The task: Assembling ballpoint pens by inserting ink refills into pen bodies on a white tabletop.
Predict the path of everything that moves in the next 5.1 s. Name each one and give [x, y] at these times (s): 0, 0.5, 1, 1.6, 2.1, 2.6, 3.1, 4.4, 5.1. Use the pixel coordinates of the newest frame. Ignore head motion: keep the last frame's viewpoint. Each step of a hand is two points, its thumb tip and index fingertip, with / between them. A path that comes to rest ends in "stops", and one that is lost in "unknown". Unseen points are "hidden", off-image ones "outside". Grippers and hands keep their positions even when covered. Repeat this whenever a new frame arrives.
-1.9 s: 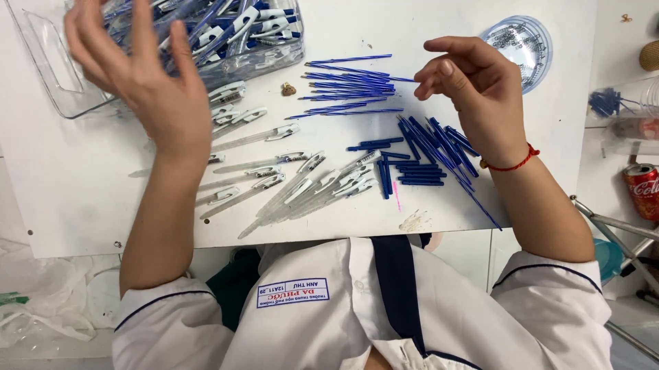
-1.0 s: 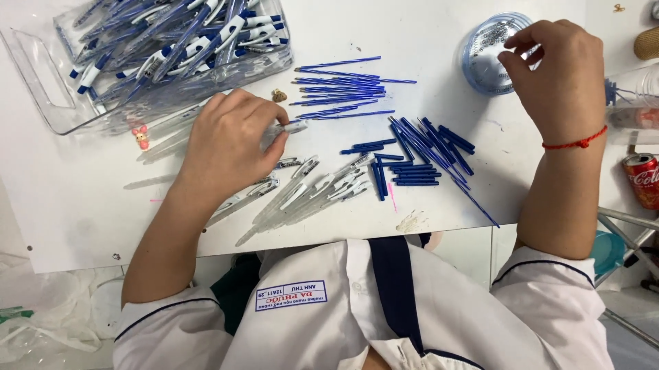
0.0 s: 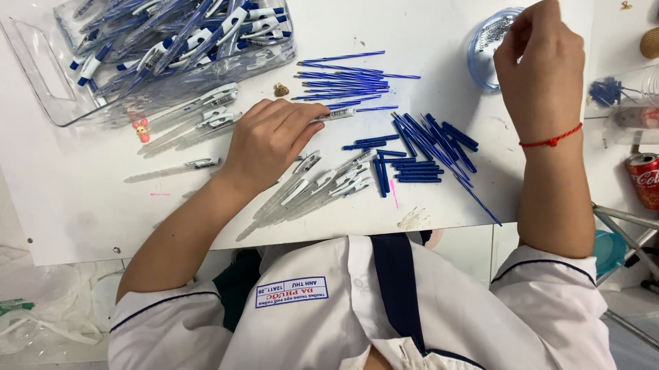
clear pen barrel with white clip: [316, 118] [314, 119] [315, 121] [315, 122] [318, 121] [322, 126] [302, 103] [325, 128] [309, 112]
thin blue ink refill: [364, 109] [364, 109] [364, 109] [364, 109] [364, 109] [359, 110] [353, 111] [354, 125] hidden
short dark blue pen plunger: [377, 139] [377, 139] [377, 139] [377, 139] [377, 139] [377, 139] [377, 139] [377, 139] [381, 115]
left hand: [322, 122]/[324, 113] [321, 124]/[323, 113] [321, 124]/[323, 115] [322, 125]/[324, 116] [324, 123]/[326, 116] [325, 128]/[331, 118] [306, 111]/[307, 96] [332, 132]/[335, 120] [315, 117]/[319, 103]
right hand: [520, 36]/[522, 31] [503, 46]/[513, 41] [520, 46]/[514, 27] [514, 49]/[509, 42] [411, 103]/[405, 91] [370, 124]/[359, 117] [373, 112]/[374, 102] [377, 129]/[377, 116] [393, 121]/[386, 109]

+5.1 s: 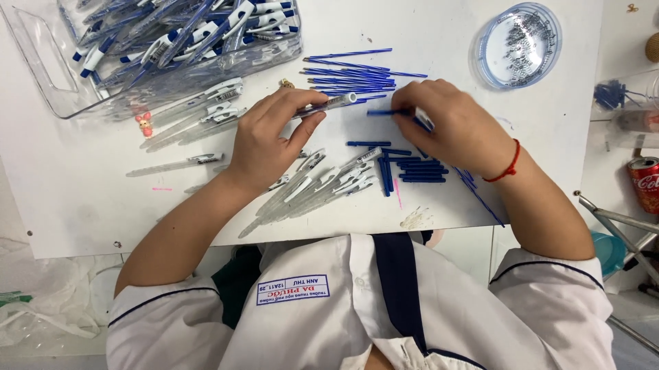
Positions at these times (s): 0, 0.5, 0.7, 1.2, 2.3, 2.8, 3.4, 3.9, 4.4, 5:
clear pen barrel with white clip: [317, 107] [326, 116] [336, 130] stops
left hand: [322, 112]/[327, 98] [332, 125]/[336, 107] [335, 137]/[346, 119] [332, 132]/[341, 114] [331, 131]/[339, 106] [335, 134]/[339, 106] [333, 134]/[339, 104] [336, 136]/[341, 108] [334, 134]/[338, 106] [333, 134]/[335, 107]
right hand: [399, 118]/[393, 105] [405, 100]/[399, 101] [400, 108]/[393, 104] [408, 101]/[401, 100] [393, 108]/[385, 107] [382, 121]/[378, 103] [383, 123]/[383, 123] [379, 119]/[380, 121] [383, 116]/[382, 119] [379, 122]/[379, 119]

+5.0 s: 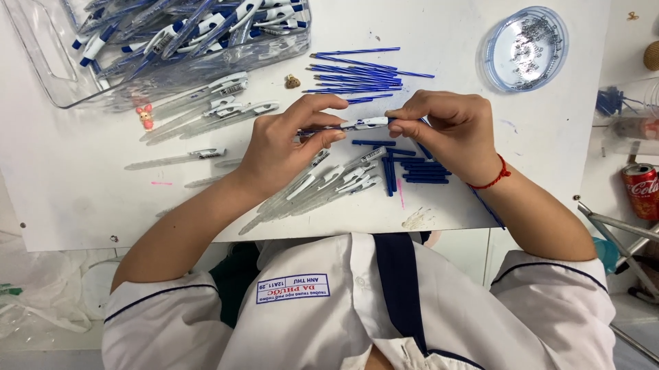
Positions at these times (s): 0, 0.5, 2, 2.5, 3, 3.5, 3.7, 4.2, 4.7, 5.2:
clear pen barrel with white clip: [231, 121] [231, 121] [231, 121] [231, 121] [247, 114] [307, 113] [331, 135] stops
left hand: [340, 131]/[344, 104] [341, 130]/[342, 104] [339, 123]/[341, 108] [181, 8]/outside [257, 120]/[251, 105] [328, 118]/[323, 101] [349, 136]/[340, 130] stops
right hand: [387, 121]/[387, 117] [388, 116]/[388, 115] [396, 105]/[390, 98] [402, 105]/[391, 92] [442, 73]/[436, 59] [520, 68]/[533, 48] [526, 55]/[531, 41] [533, 61]/[528, 43] [505, 52]/[499, 47] [499, 44]/[494, 39]

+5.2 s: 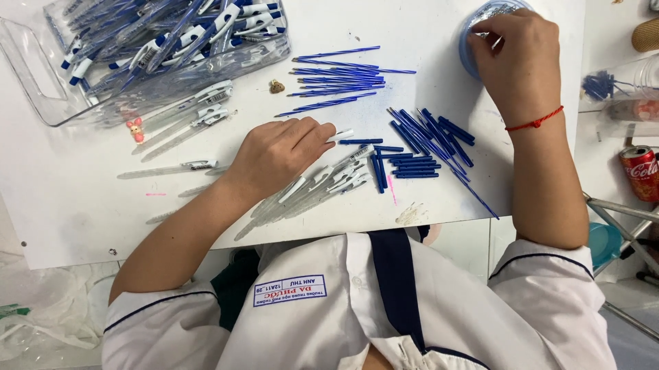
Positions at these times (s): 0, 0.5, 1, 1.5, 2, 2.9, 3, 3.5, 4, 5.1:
clear pen barrel with white clip: [317, 142] [316, 140] [315, 139] [316, 136] [319, 137] [342, 108] [341, 111] [345, 106] [346, 87] [348, 87]
left hand: [331, 136]/[327, 136] [331, 138]/[327, 134] [330, 135]/[326, 135] [333, 140]/[333, 124] [341, 140]/[340, 118] [317, 123]/[317, 111] [317, 122]/[317, 112] [316, 119]/[311, 101] [300, 113]/[297, 93] [271, 279]/[268, 280]
right hand: [477, 37]/[471, 33] [500, 54]/[485, 28] [510, 39]/[506, 35] [371, 125]/[360, 124] [360, 132]/[352, 122] [388, 94]/[371, 82] [388, 94]/[371, 83] [380, 96]/[372, 83] [387, 83]/[383, 69] [389, 84]/[383, 71]

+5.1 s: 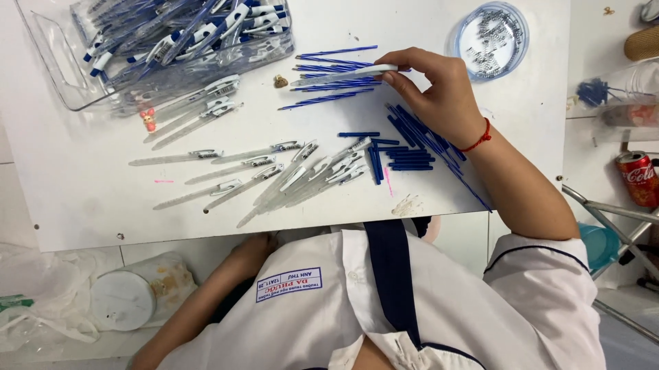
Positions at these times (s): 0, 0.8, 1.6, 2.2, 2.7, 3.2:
clear pen barrel with white clip: [344, 76] [344, 79] [341, 79] [329, 92] [323, 87] [323, 86]
left hand: [270, 273]/[267, 275] [261, 298]/[261, 300] [246, 274]/[252, 281] [286, 118]/[289, 91] [302, 104]/[303, 90] [303, 101]/[304, 92]
right hand: [383, 75]/[378, 63] [385, 76]/[377, 64] [380, 77]/[375, 64] [370, 90]/[363, 75] [429, 44]/[424, 30] [424, 115]/[424, 108]

